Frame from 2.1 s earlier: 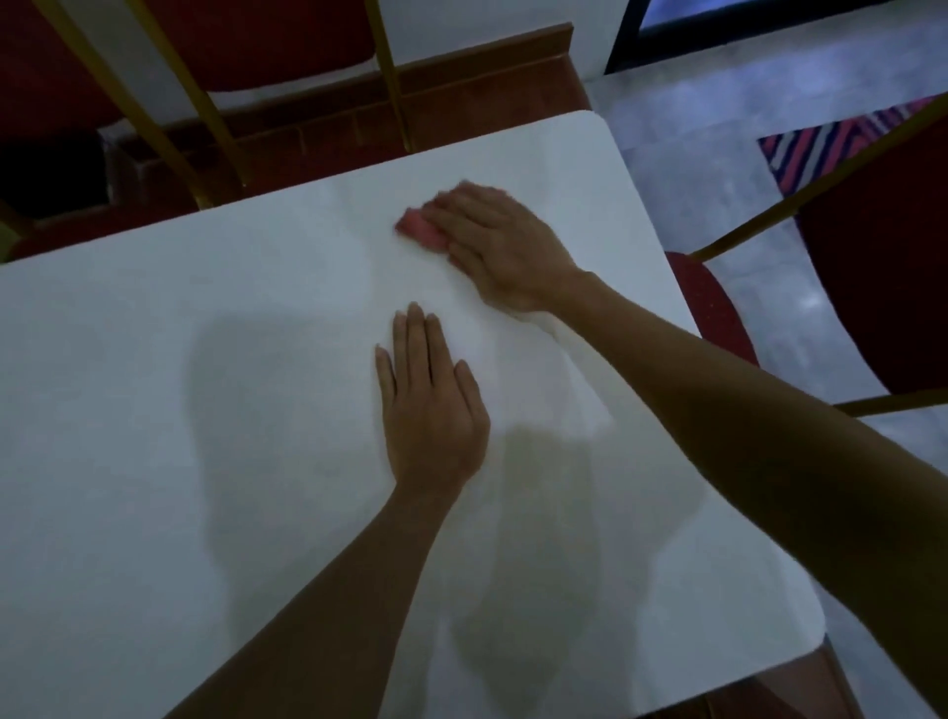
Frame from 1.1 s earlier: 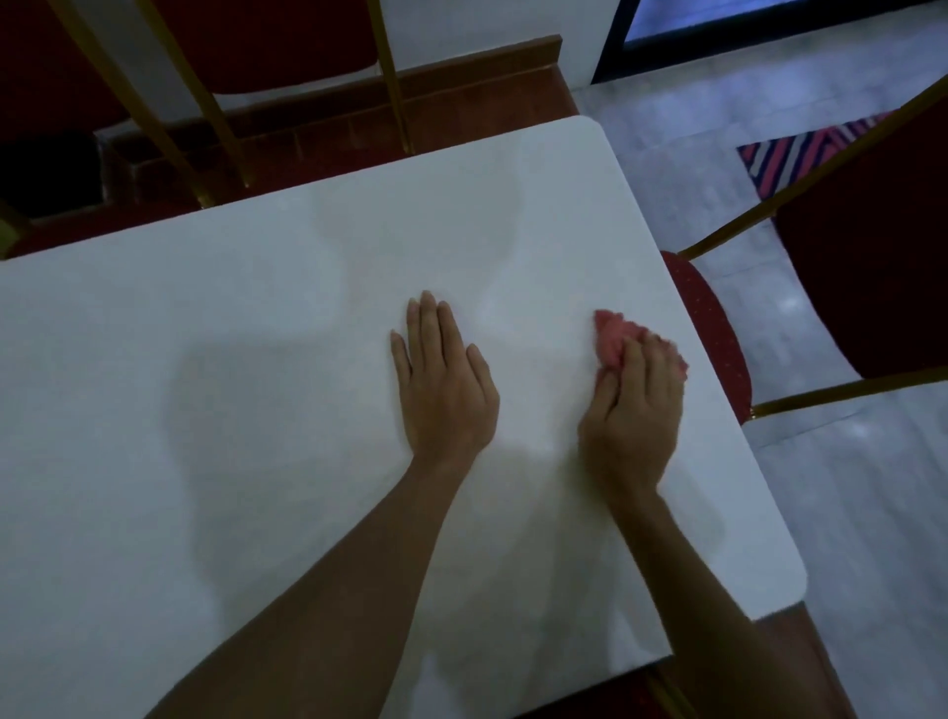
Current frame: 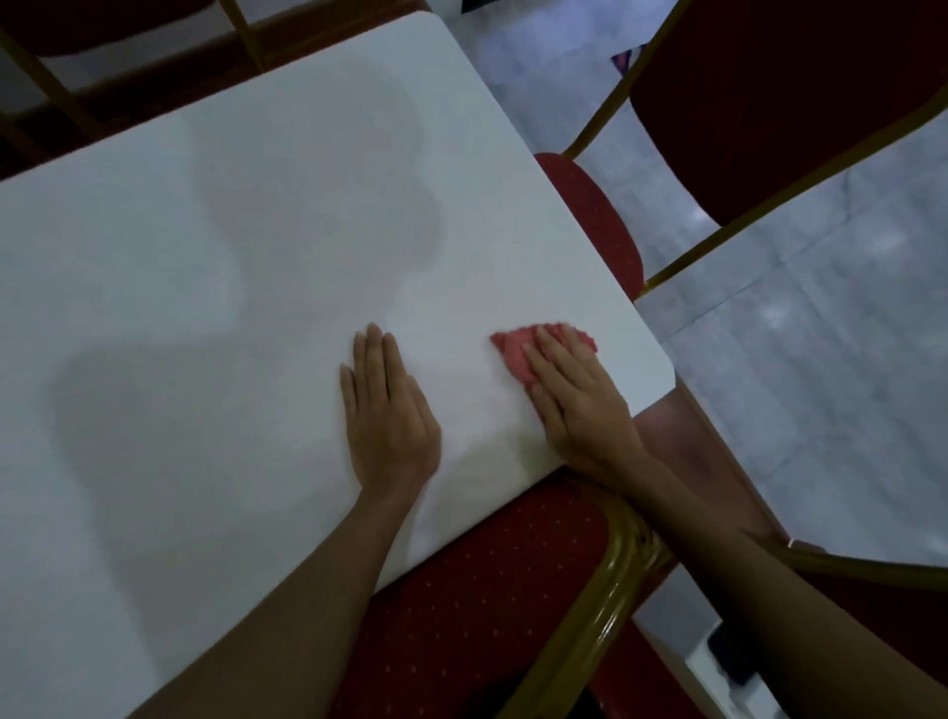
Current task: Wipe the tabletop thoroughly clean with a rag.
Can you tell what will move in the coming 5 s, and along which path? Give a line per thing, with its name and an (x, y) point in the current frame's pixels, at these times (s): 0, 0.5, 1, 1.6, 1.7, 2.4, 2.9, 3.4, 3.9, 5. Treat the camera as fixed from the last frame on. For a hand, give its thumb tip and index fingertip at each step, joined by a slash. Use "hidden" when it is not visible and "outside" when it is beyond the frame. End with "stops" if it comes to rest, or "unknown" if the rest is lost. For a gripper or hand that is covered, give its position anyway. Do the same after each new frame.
pink rag: (538, 354) (497, 389) (405, 419) (300, 287) (317, 220) (187, 271) (13, 393) outside outside outside
left hand: (400, 381)/(378, 342) (402, 381)/(382, 342) (317, 477)/(285, 435) (204, 504)/(158, 480) (194, 509)/(147, 482) (93, 469)/(42, 454) outside outside outside outside
right hand: (539, 380)/(535, 339) (513, 416)/(489, 383) (426, 430)/(389, 409) (320, 306)/(296, 267) (330, 246)/(322, 202) (205, 304)/(203, 257) (49, 422)/(14, 370) outside outside outside

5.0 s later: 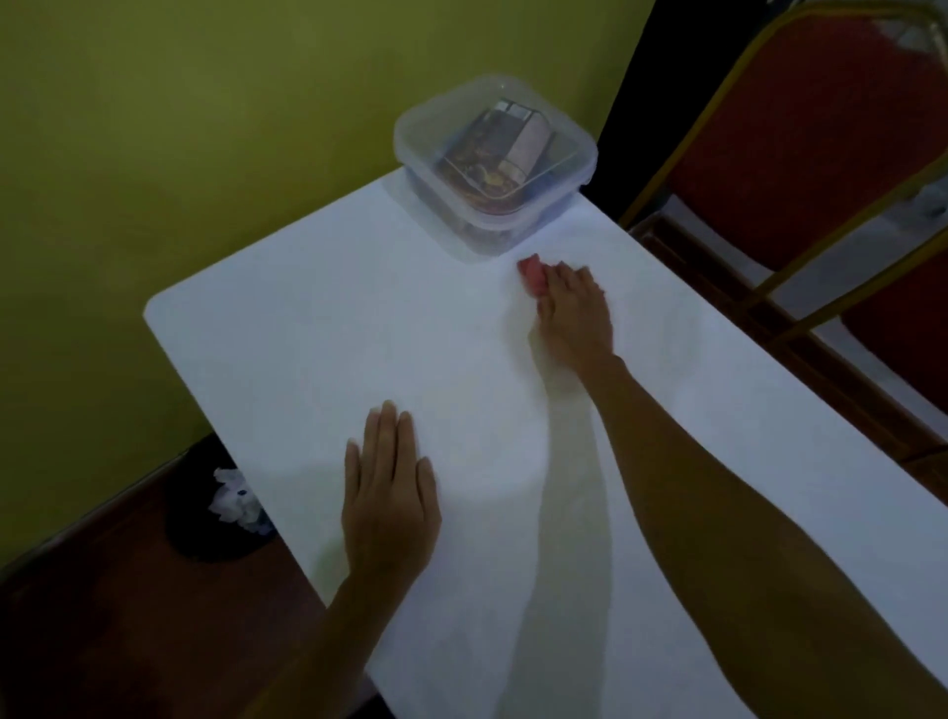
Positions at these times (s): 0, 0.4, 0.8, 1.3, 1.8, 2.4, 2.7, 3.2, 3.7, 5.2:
pink rag: (545, 280) (366, 422) (442, 522) (572, 606) (694, 674) outside outside outside outside outside
left hand: (414, 461)/(396, 422) (362, 497)/(333, 455) (347, 536)/(323, 488) (430, 651)/(426, 596) outside/(554, 647) outside/(572, 649) outside/(685, 697) outside outside outside
right hand: (550, 299)/(556, 269) (380, 460)/(345, 415) (439, 562)/(441, 501) (566, 644)/(564, 576) (681, 715)/(703, 657) outside/(859, 706) outside outside outside outside

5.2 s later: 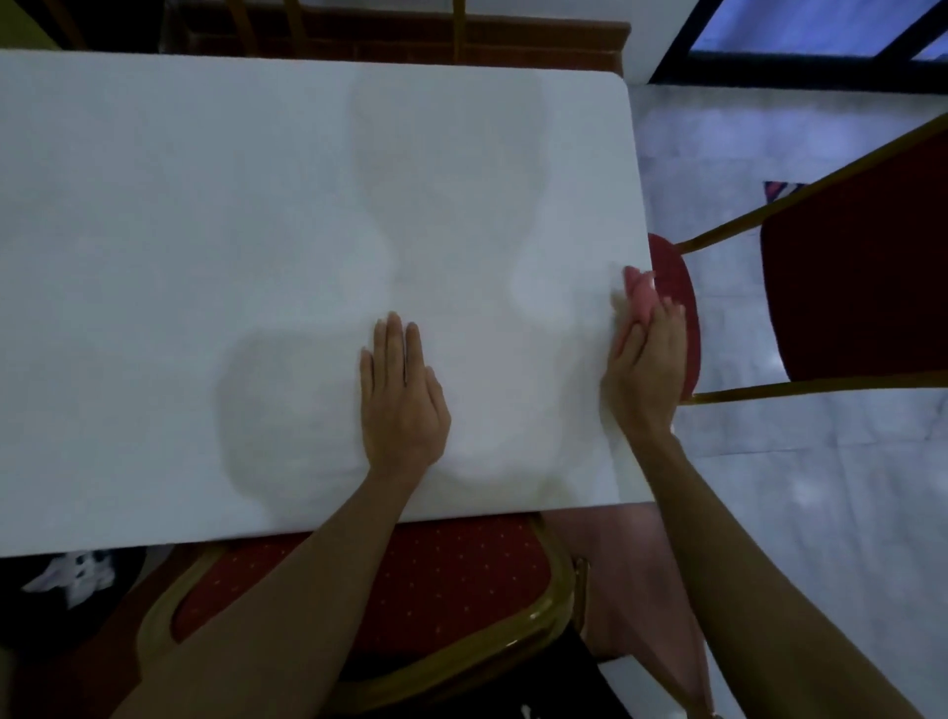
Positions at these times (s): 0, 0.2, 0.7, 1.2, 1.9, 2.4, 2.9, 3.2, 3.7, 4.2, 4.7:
pink rag: (643, 299) (502, 359) (620, 299) (513, 242) (503, 165) (453, 147) (599, 106) (587, 195) (585, 353) (592, 401) (595, 444)
left hand: (419, 369)/(402, 329) (421, 372)/(403, 331) (421, 370)/(403, 331) (384, 284)/(370, 252) (408, 283)/(389, 251) (506, 259)/(481, 220) (505, 247)/(480, 206) (505, 247)/(478, 207) (531, 322)/(504, 274) (572, 397)/(549, 381) (580, 417)/(585, 395)
right hand: (641, 324)/(653, 306) (496, 383)/(508, 348) (615, 319)/(627, 294) (529, 261)/(522, 226) (507, 179)/(508, 148) (456, 179)/(448, 138) (605, 122)/(612, 91) (583, 220)/(591, 187) (577, 379)/(582, 345) (598, 399)/(631, 374) (607, 433)/(611, 422)

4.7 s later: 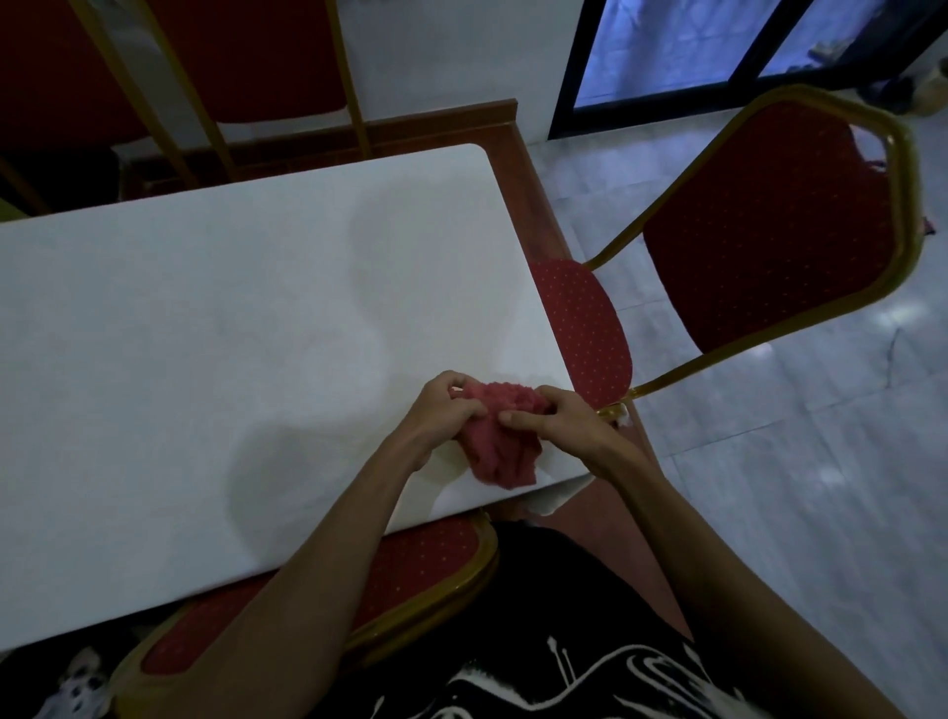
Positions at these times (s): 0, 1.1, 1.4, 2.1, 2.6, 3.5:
pink rag: (499, 430) (498, 424) (503, 421) (494, 417) (488, 411) (485, 417)
left hand: (483, 411)/(483, 391) (454, 400)/(452, 418) (464, 403)/(451, 395) (440, 405)/(435, 395) (492, 431)/(471, 387) (457, 443)/(452, 393)
right hand: (500, 416)/(512, 410) (525, 388)/(539, 384) (527, 392)/(534, 397) (537, 373)/(537, 372) (498, 419)/(497, 385) (501, 422)/(501, 379)

